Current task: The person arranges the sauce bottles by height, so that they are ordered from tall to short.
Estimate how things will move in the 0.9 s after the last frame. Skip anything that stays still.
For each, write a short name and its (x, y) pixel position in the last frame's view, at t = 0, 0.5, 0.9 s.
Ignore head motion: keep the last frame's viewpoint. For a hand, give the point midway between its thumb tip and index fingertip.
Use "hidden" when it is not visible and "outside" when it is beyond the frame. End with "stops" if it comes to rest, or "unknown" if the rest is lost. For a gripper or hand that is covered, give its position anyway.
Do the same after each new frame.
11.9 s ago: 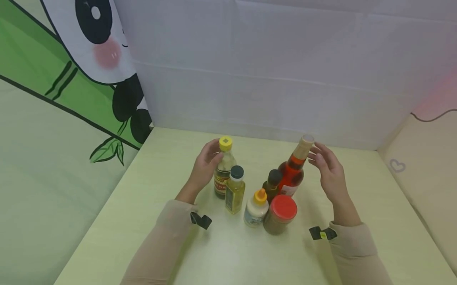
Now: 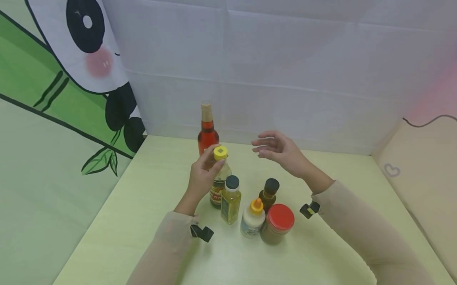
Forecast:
right hand: (251, 146) (256, 154) (261, 163)

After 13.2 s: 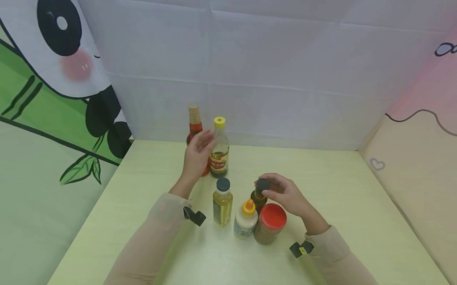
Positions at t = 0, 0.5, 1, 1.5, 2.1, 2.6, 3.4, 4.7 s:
left hand: (206, 136) (207, 142) (210, 151) (211, 161) (217, 169) (222, 174) (223, 178) (225, 181)

